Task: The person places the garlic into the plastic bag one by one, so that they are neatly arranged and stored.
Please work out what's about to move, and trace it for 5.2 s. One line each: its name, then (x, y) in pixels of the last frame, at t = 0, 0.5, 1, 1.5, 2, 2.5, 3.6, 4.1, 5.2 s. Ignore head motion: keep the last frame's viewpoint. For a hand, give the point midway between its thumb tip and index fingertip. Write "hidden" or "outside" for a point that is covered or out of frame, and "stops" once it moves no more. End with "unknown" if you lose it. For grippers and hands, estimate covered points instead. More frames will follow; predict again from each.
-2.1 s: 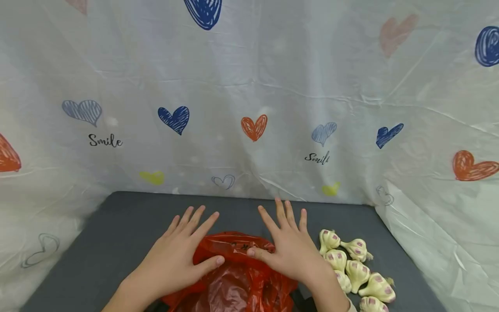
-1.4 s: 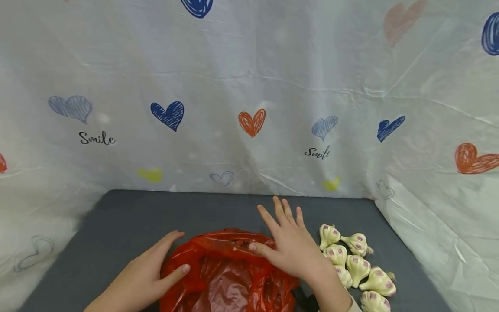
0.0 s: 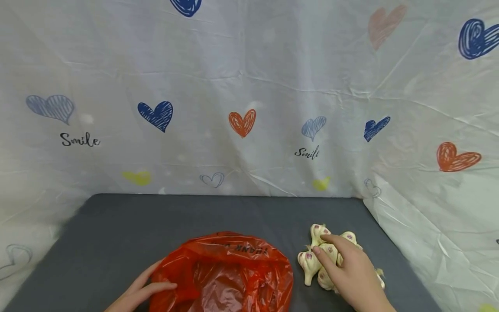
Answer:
white garlic bulb with purple marks: (364, 299) (364, 299) (364, 299) (364, 299) (364, 299) (360, 294) (360, 294) (366, 292) (341, 274)
left hand: (168, 294) (168, 292) (164, 288) (159, 286) (157, 285) (157, 289) (161, 292) (160, 288) (163, 292)
right hand: (314, 241) (341, 251) (361, 261) (374, 275) (371, 285) (364, 292) (367, 289) (374, 282) (348, 255)

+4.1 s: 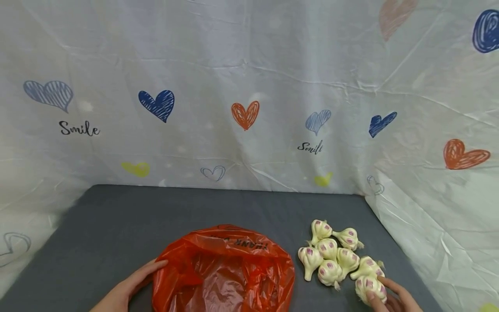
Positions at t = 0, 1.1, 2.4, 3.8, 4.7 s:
white garlic bulb with purple marks: (370, 290) (350, 263) (290, 247) (239, 286) (235, 289)
right hand: (374, 279) (350, 252) (288, 244) (235, 280) (230, 284)

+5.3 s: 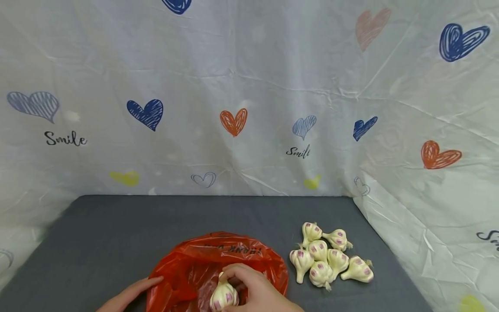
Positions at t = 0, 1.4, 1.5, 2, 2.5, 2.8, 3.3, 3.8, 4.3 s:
right hand: (219, 292) (218, 290) (219, 289) (232, 272) (277, 236) (300, 220) (314, 210) (324, 206) (324, 208)

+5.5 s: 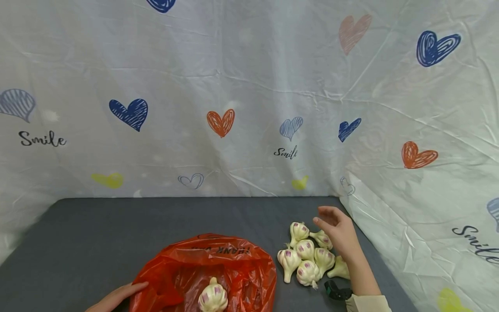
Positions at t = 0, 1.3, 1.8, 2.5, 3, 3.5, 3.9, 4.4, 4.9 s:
white garlic bulb with purple marks: (323, 239) (323, 239) (324, 239) (323, 237) (323, 235) (323, 232) (322, 230) (321, 228) (319, 226)
right hand: (315, 213) (317, 226) (315, 231) (316, 229) (317, 226) (317, 224) (316, 222) (316, 219) (314, 217)

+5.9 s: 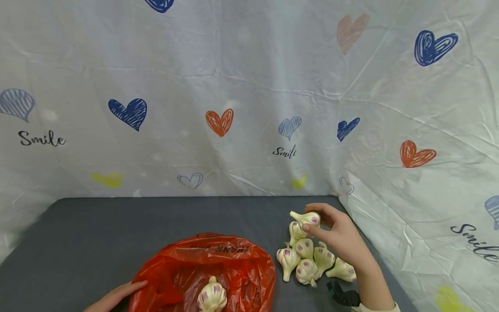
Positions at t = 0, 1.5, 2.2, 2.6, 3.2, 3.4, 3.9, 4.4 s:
white garlic bulb with purple marks: (308, 221) (280, 236) (270, 244) (267, 246) (261, 252) (260, 254) (256, 258) (251, 262)
right hand: (302, 217) (274, 234) (264, 242) (260, 245) (255, 252) (253, 255) (247, 259) (242, 263)

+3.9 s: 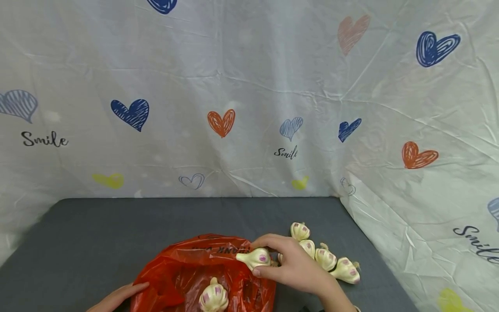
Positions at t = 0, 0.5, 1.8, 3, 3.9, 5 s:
white garlic bulb with purple marks: (257, 259) (253, 263) (243, 275) (239, 282) stops
right hand: (249, 260) (244, 264) (233, 276) (228, 285) (229, 282) (233, 272)

